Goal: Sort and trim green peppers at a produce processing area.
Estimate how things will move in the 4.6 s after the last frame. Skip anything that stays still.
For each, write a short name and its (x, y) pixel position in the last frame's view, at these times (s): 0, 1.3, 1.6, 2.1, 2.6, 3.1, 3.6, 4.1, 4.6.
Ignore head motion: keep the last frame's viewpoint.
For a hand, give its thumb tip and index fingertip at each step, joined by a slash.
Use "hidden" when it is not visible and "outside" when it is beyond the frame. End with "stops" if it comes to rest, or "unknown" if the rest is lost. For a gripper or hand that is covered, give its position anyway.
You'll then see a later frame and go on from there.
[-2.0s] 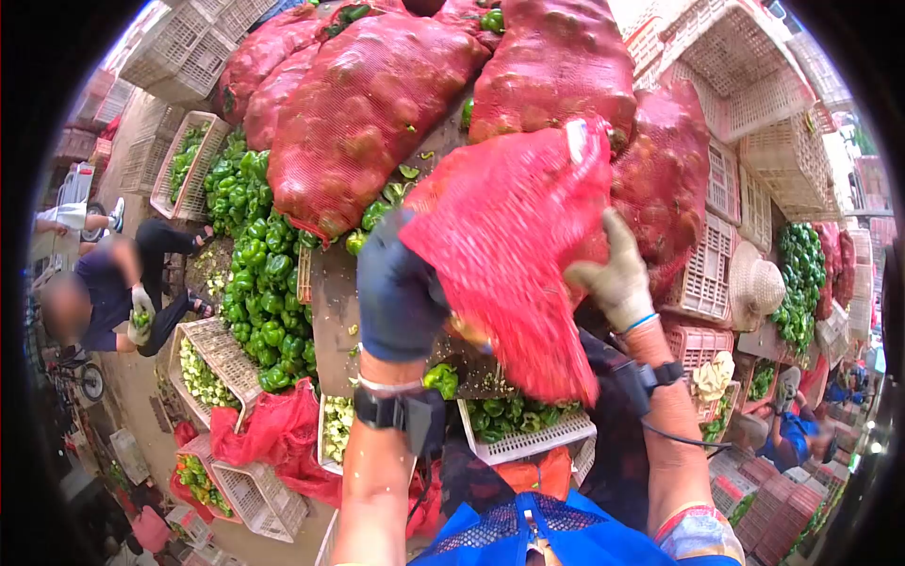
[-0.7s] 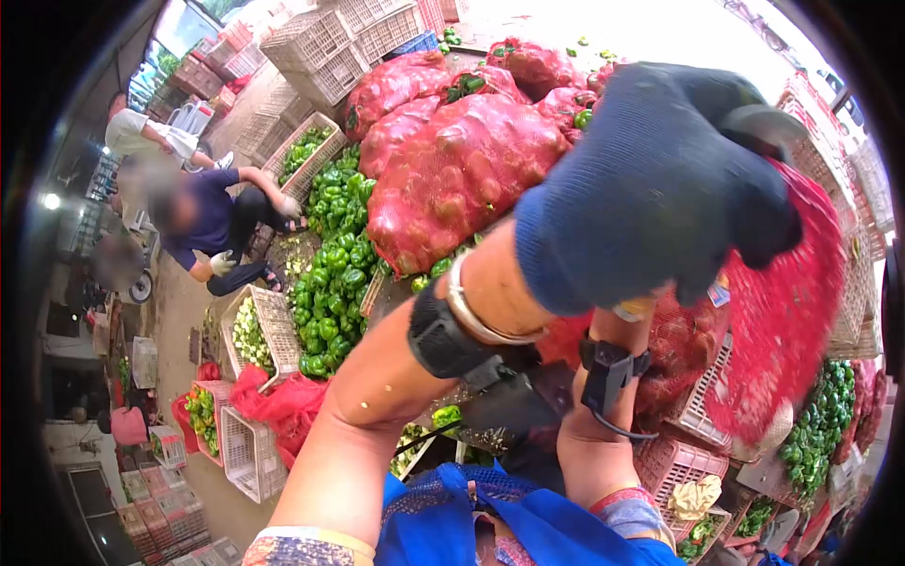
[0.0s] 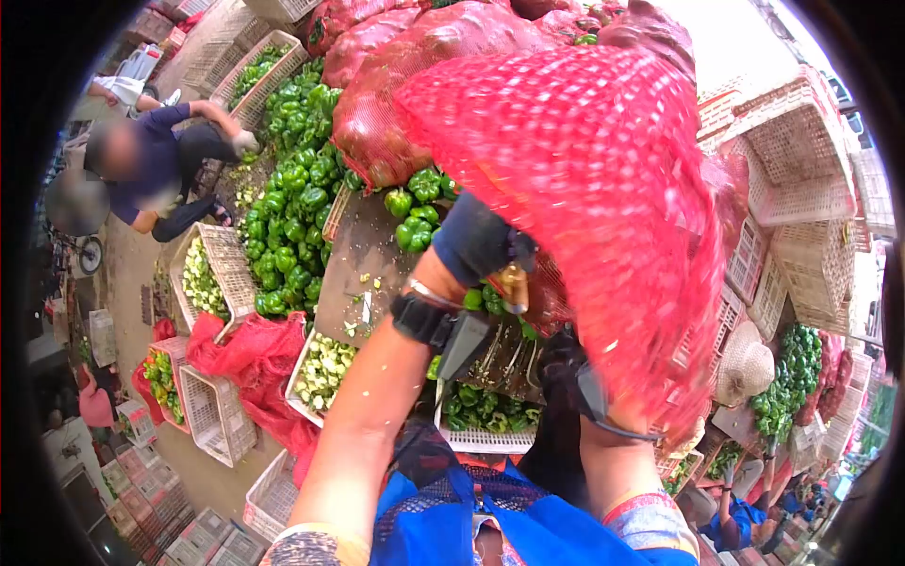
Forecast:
red mesh sack with white label: (594, 205) (549, 177) (567, 139) (479, 197) (582, 97) (609, 86) (418, 328) (224, 379) (280, 450)
curved knife with wooden handle: (515, 276) (445, 224) (566, 150) (395, 383) (356, 250) (182, 245) hidden hidden hidden
left hand: (530, 223)/(550, 202) (433, 132)/(443, 136) (530, 37)/(531, 45) (403, 330)/(403, 337) (367, 174)/(373, 180) unknown
right hand: (618, 241)/(634, 210) (566, 223)/(566, 220) (562, 222)/(560, 219) (546, 208)/(547, 204) (656, 141)/(643, 126) (710, 118)/(683, 95) (522, 347)/(515, 317) (317, 386)/(314, 358) (474, 292)/(477, 278)

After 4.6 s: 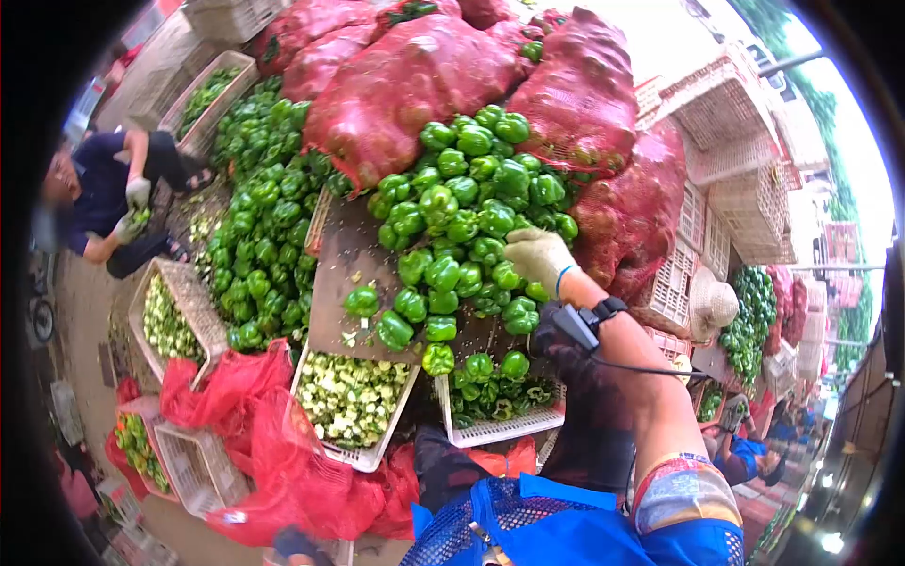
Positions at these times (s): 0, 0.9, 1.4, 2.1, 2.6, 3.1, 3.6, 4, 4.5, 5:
red mesh sack with white label: (297, 488) (325, 426) stops
curved knife with wooden handle: hidden hidden hidden (408, 374) (554, 244) (545, 290) (553, 231) (536, 233) (572, 151) (527, 179)
red mesh sack of green peppers: (577, 99) (574, 100) (569, 96) (581, 141) (571, 155) (573, 163) (572, 157) (577, 154) (584, 123) (570, 139)
left hand: (289, 518)/(294, 522) (440, 415)/(439, 412) (434, 442)/(434, 439) (422, 387)/(420, 378) (556, 257)/(552, 254) (549, 293)/(542, 298) (563, 236)/(563, 243) (552, 232)/(550, 234) (581, 137)/(584, 135) (542, 174)/(540, 167)
right hand: (508, 255)/(504, 246) (575, 162)/(571, 160) (592, 154)/(586, 157) (649, 184)/(642, 189) (610, 191)/(608, 183) (616, 186)/(610, 182) (629, 182)/(616, 183) (626, 202)/(618, 208) (588, 194)/(591, 175) (550, 198)/(556, 183)

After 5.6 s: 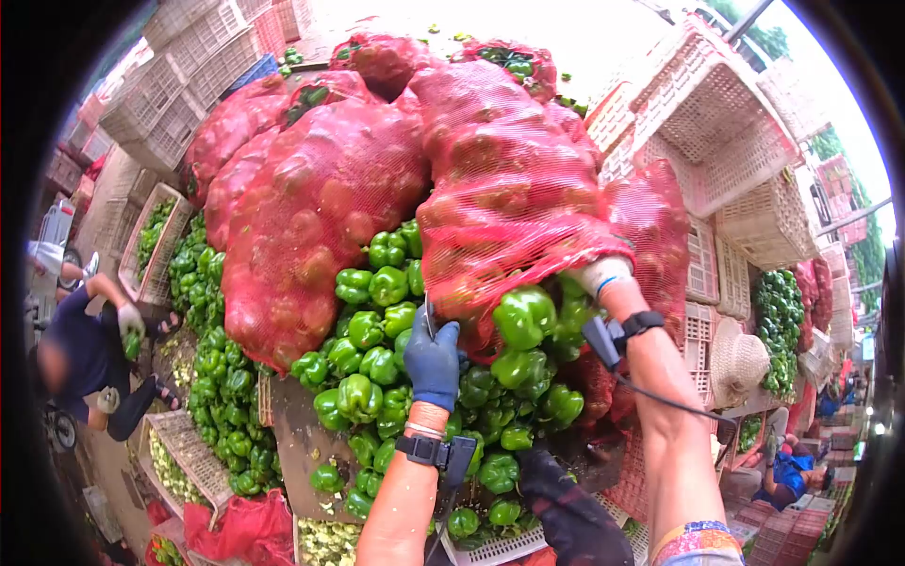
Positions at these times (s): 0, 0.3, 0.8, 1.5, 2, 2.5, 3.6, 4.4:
curved knife with wooden handle: (430, 323) (429, 373) (407, 451) outside outside outside (532, 527) outside
green bell pepper: hidden hidden hidden hidden outside outside (548, 542) outside
left hand: (452, 327)/(436, 303) (450, 377)/(433, 349) (423, 464)/(412, 437) outside outside outside (542, 539)/(536, 516) outside
right hand: (550, 251)/(560, 239) (506, 308)/(526, 278) (490, 348)/(507, 322) (557, 479)/(561, 457) (563, 516)/(585, 477) (584, 529)/(600, 510) (556, 534)/(551, 508) outside

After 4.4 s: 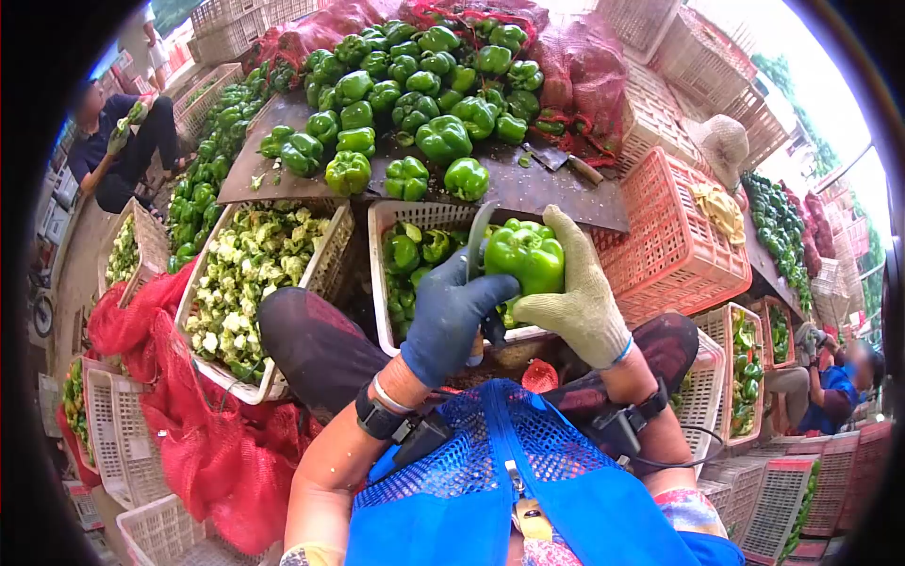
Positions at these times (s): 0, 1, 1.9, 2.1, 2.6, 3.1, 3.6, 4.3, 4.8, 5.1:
curved knife with wooden handle: (477, 255) (498, 267) (473, 237) (510, 274) (448, 211) (277, 249) (403, 268) (477, 226) (450, 239) (444, 249)
green bell pepper: (523, 256) (522, 241) (502, 249) (495, 250) (471, 270) hidden hidden hidden hidden hidden
green bell pepper: (403, 253) (403, 253) (403, 253) (403, 253) (403, 253) (399, 242) (458, 240) (502, 241) (514, 267) (521, 255)
left hand: (516, 287)/(518, 260) (512, 280)/(509, 243) (487, 278)/(482, 246) (492, 285)/(485, 271) (451, 231)/(440, 225) (296, 238)/(304, 241) (418, 279)/(427, 281) (507, 256)/(474, 214) (464, 282)/(465, 253) (448, 275)/(438, 238)
right hand: (527, 293)/(548, 216) (530, 277)/(527, 233) (504, 272)/(500, 244) (494, 281)/(486, 257) (493, 276)/(484, 255) (410, 261)/(397, 242) (461, 241)/(464, 212) (501, 258)/(516, 210) (537, 251)/(495, 243) (540, 236)/(504, 237)

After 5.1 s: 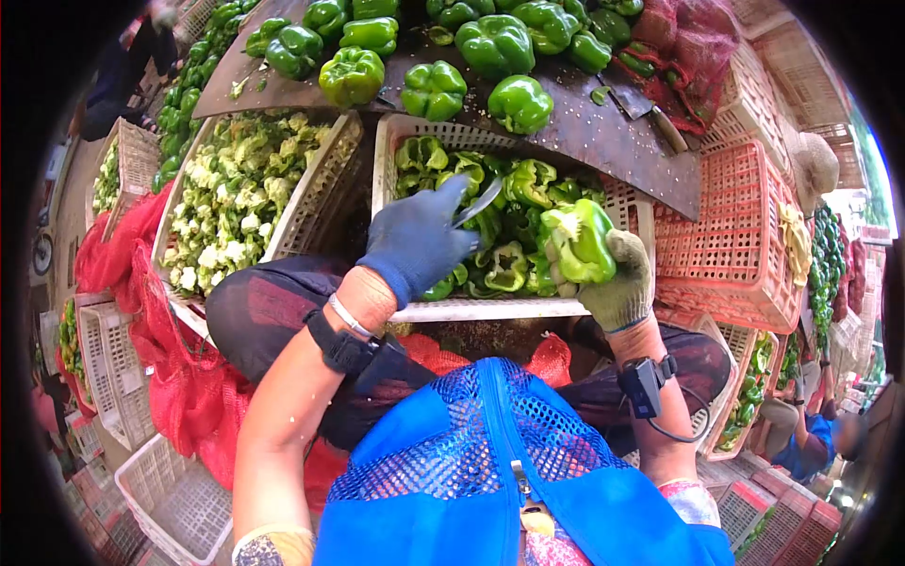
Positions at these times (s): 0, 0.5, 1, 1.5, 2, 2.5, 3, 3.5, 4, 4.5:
curved knife with wooden handle: (474, 207) (511, 206) (143, 165) (418, 281) (455, 256) (431, 268) (527, 227) (568, 267) (567, 240) (558, 187)
green bell pepper: (580, 242) (520, 262) hidden hidden hidden hidden hidden hidden hidden hidden
green bell pepper: hidden (612, 278) (612, 278) (612, 278) (601, 275) (593, 276) (576, 252) (619, 262) (604, 274) (607, 266)
left hand: (474, 244)/(469, 187) (501, 223)/(493, 213) (162, 171)/(165, 149) (443, 287)/(449, 272) (485, 280)/(484, 264) (461, 295)/(460, 274) (561, 268)/(558, 219) (555, 301)/(547, 287) (567, 277)/(572, 220) (548, 252)/(558, 186)
right hand: (618, 235)/(563, 212) (551, 238)/(511, 239) (542, 231)/(562, 190) (609, 228)/(628, 218) (609, 269)/(608, 250) (588, 278)/(596, 261) (620, 261)/(621, 193) (607, 280)/(656, 211) (603, 279)/(629, 204) (638, 238)/(582, 190)

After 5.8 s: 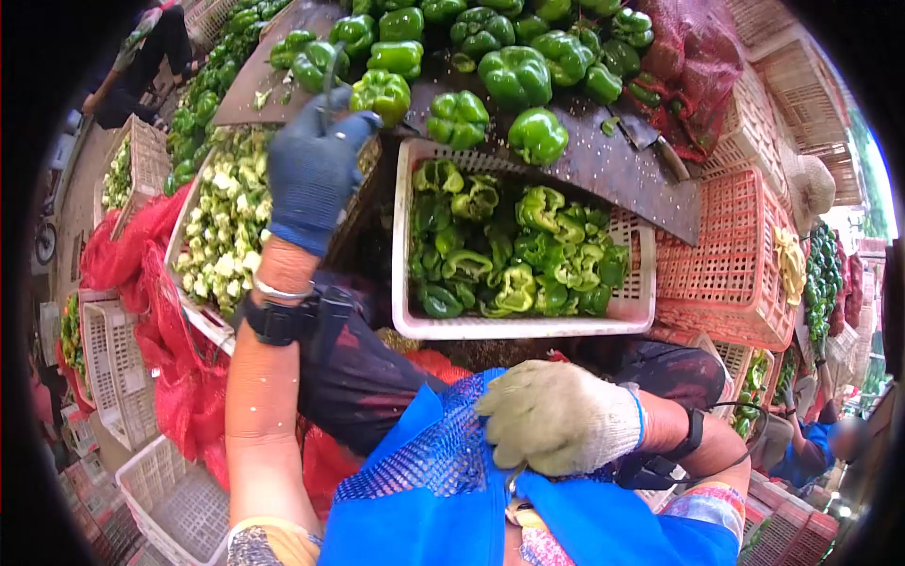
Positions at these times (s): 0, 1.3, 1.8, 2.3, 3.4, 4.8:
curved knife with wooden handle: (328, 99) hidden (581, 282) (574, 203) (468, 204) (500, 275)
green bell pepper: (537, 137) (537, 137) (537, 137) (537, 137) (537, 137) (556, 262)

